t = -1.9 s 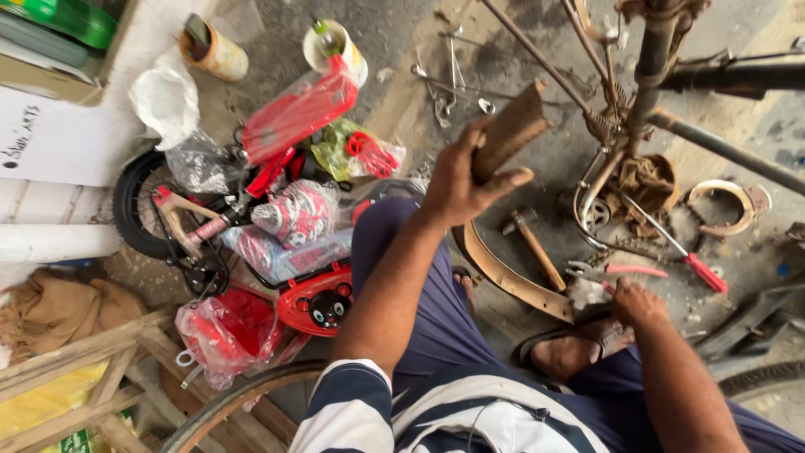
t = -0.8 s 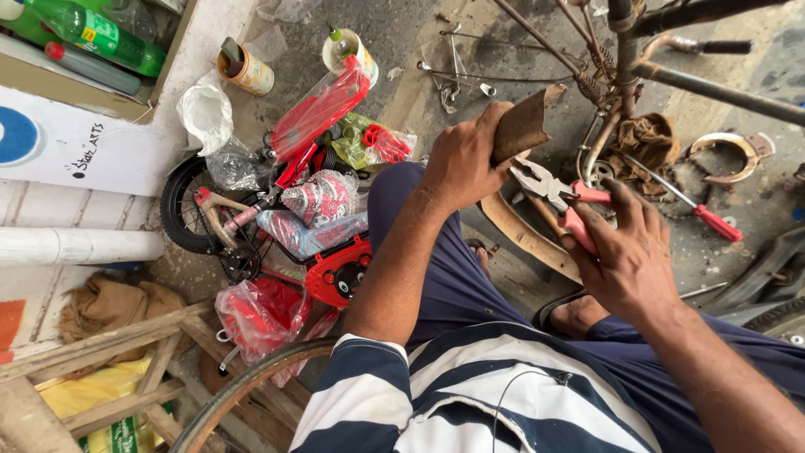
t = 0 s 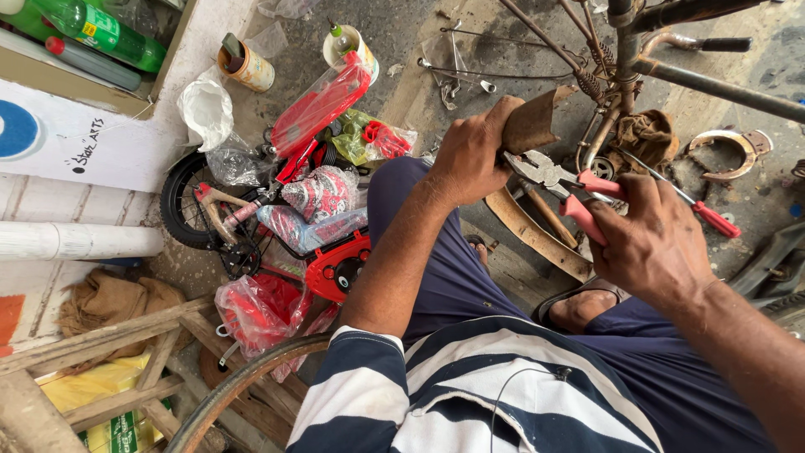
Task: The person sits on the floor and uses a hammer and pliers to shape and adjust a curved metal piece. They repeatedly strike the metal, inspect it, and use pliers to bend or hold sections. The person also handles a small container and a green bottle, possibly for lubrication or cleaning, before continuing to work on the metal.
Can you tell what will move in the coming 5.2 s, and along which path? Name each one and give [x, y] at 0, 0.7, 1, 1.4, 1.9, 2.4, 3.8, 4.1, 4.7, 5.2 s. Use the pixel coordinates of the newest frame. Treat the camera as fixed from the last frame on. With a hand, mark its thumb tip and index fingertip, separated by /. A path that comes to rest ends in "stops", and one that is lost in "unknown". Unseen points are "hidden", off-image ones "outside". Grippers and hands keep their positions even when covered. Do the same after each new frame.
rusty curved metal mudguard: [503, 201] [464, 159] [434, 144] [432, 123] [410, 99] [427, 109] [515, 114] [547, 124] [528, 121] [517, 115]
red-handled pliers: [569, 191] [572, 224] [612, 231] [659, 250] stops
wooden-handled hammer: [545, 214] [545, 214] [545, 214] [545, 214] [545, 214] [545, 214] [545, 214] [545, 214] [506, 102] [504, 64]
left hand: [518, 158]/[521, 106] [419, 78]/[422, 69] [357, 62]/[364, 64] [346, 62]/[348, 42] [380, 116]/[435, 95] [400, 105]/[443, 97] [419, 104]/[425, 90] [432, 135]/[434, 128] [431, 139]/[434, 132] [430, 133]/[433, 124]
right hand: [583, 228]/[596, 210] [584, 257]/[591, 226] [609, 256]/[623, 237] [569, 257]/[582, 205] [553, 260]/[564, 220] [551, 263]/[559, 227] [639, 170]/[627, 136] [575, 172]/[571, 154] [507, 112]/[504, 104] [505, 75]/[510, 68]

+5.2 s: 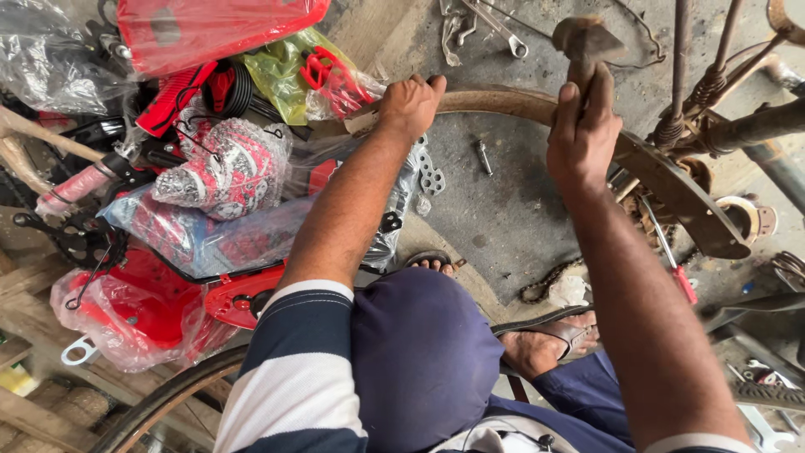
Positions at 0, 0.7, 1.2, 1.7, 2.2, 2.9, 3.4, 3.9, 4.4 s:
rusty curved metal mudguard: [547, 109] [571, 120] [533, 113] [577, 135] [562, 161] [551, 177] [542, 171] [559, 224] [723, 437]
wooden-handled hammer: [582, 73] [539, 110] [558, 88] [512, 225] [519, 264] [495, 218] [513, 256] [515, 237] [502, 429]
left hand: [423, 91]/[430, 75] [421, 96]/[425, 85] [423, 93]/[427, 85] [437, 97]/[452, 76] [419, 122]/[446, 94] [446, 102]/[470, 86] [451, 99]/[469, 83] [446, 146]/[474, 134] [518, 361]/[556, 236]
right hand: [575, 87]/[582, 71] [534, 115]/[547, 114] [548, 89]/[560, 77] [503, 232]/[514, 215] [596, 233]/[610, 214] [496, 219]/[503, 207] [493, 257]/[505, 246] [524, 264]/[539, 240] [661, 411]/[704, 405]

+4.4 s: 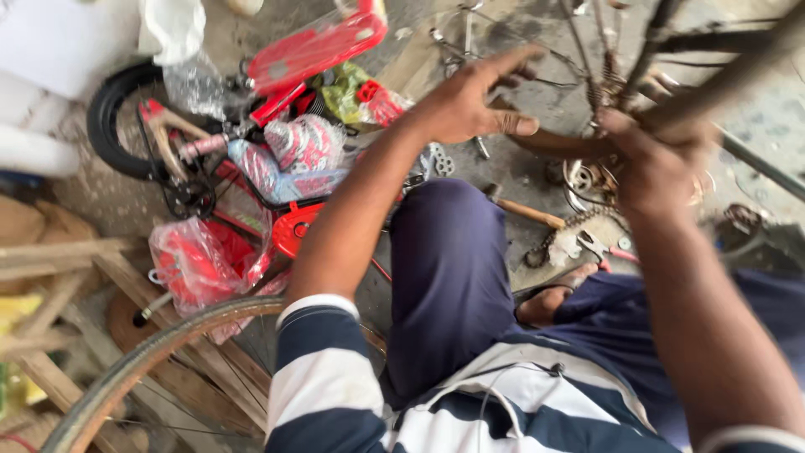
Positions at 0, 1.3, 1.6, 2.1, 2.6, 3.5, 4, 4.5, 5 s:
rusty curved metal mudguard: [654, 128] [431, 24] [437, 31] [466, 89] [456, 80] [460, 81] [449, 84] [434, 69] [598, 71]
wooden-handled hammer: [525, 211] [516, 188] [521, 176] [512, 187] [514, 188] [528, 209] [539, 225] stops
left hand: [523, 130]/[531, 55] [426, 47]/[425, 5] [423, 42]/[428, 10] [451, 67]/[425, 44] [436, 71]/[414, 54] [455, 29]/[466, 25] [456, 54]/[449, 28] [431, 101]/[416, 83] [446, 111]/[446, 94]
right hand: [613, 126]/[638, 116] [542, 200]/[552, 201] [554, 184]/[548, 182] [533, 191]/[529, 197] [527, 226]/[531, 219] [529, 251]/[529, 217] [526, 257]/[522, 224] [517, 230]/[517, 207] [627, 274]/[652, 239]

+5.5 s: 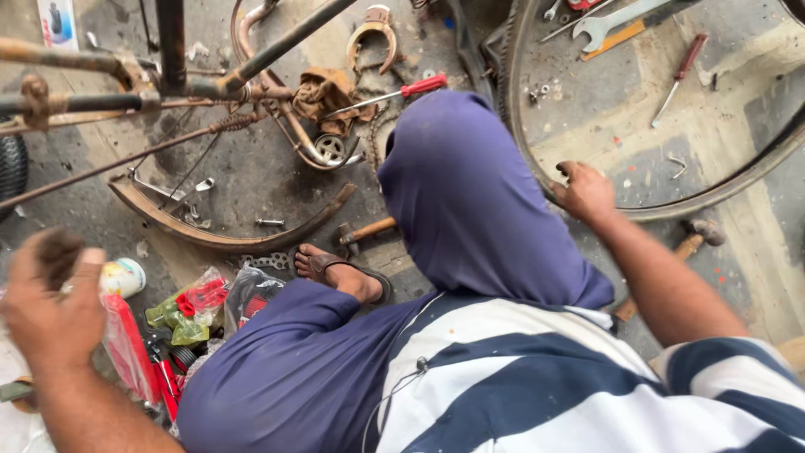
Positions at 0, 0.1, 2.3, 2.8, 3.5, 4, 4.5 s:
rusty curved metal mudguard: [208, 239] [208, 239] [208, 239] [208, 239] [134, 329] [121, 336] [126, 342]
thin metal rod: hidden hidden hidden [267, 291] [211, 296] [163, 300] hidden
left hand: [105, 258]/[72, 242] [156, 258]/[127, 236] [271, 300]/[263, 277] [269, 281]/[280, 276] [207, 276]/[204, 293] [180, 290]/[177, 285] [199, 296]/[188, 299]

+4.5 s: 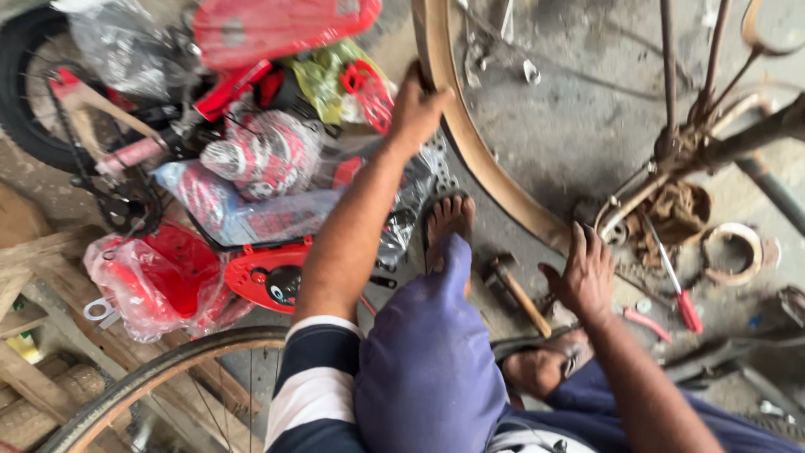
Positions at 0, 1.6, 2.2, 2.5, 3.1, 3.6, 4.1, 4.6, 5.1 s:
rusty curved metal mudguard: [455, 126] [428, 121] [439, 120] [442, 120] [400, 108] [351, 39] outside outside outside
loose bicycle tire: hidden hidden hidden hidden [782, 419] [782, 419] [782, 419] [782, 419] outside
thin metal rod: hidden hidden [489, 167] [489, 183] hidden hidden hidden hidden [334, 66]
right hand: [542, 266]/[576, 224] [491, 258]/[502, 217] [491, 257]/[505, 213] [488, 257]/[504, 215] [485, 273]/[498, 231] [533, 323]/[539, 306] [708, 409]/[781, 400] [591, 414]/[640, 430] [562, 424]/[604, 438]

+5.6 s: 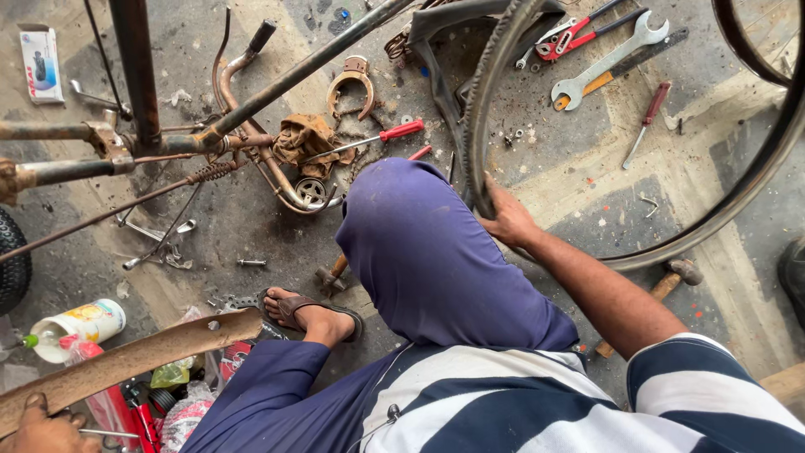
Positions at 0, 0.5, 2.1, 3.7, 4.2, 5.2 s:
rusty curved metal mudguard: [113, 365] [103, 361] [134, 391] [202, 345] [177, 367] [194, 333]
red-handled pliers: [419, 154] [419, 154] [419, 154] [419, 154] [363, 182] [266, 233]
loose bicycle tire: [635, 120] [630, 142] [596, 142] hidden hidden hidden
thin metal rod: [108, 433] [102, 428] [168, 434] hidden hidden hidden
left hand: [47, 385]/[43, 389] [33, 388]/[35, 390] [109, 421]/[91, 404] [140, 421]/[150, 423] [180, 364]/[189, 365] [192, 329]/[197, 333]
right hand: [470, 222]/[489, 168] [458, 208]/[493, 175] [445, 208]/[452, 178] unknown

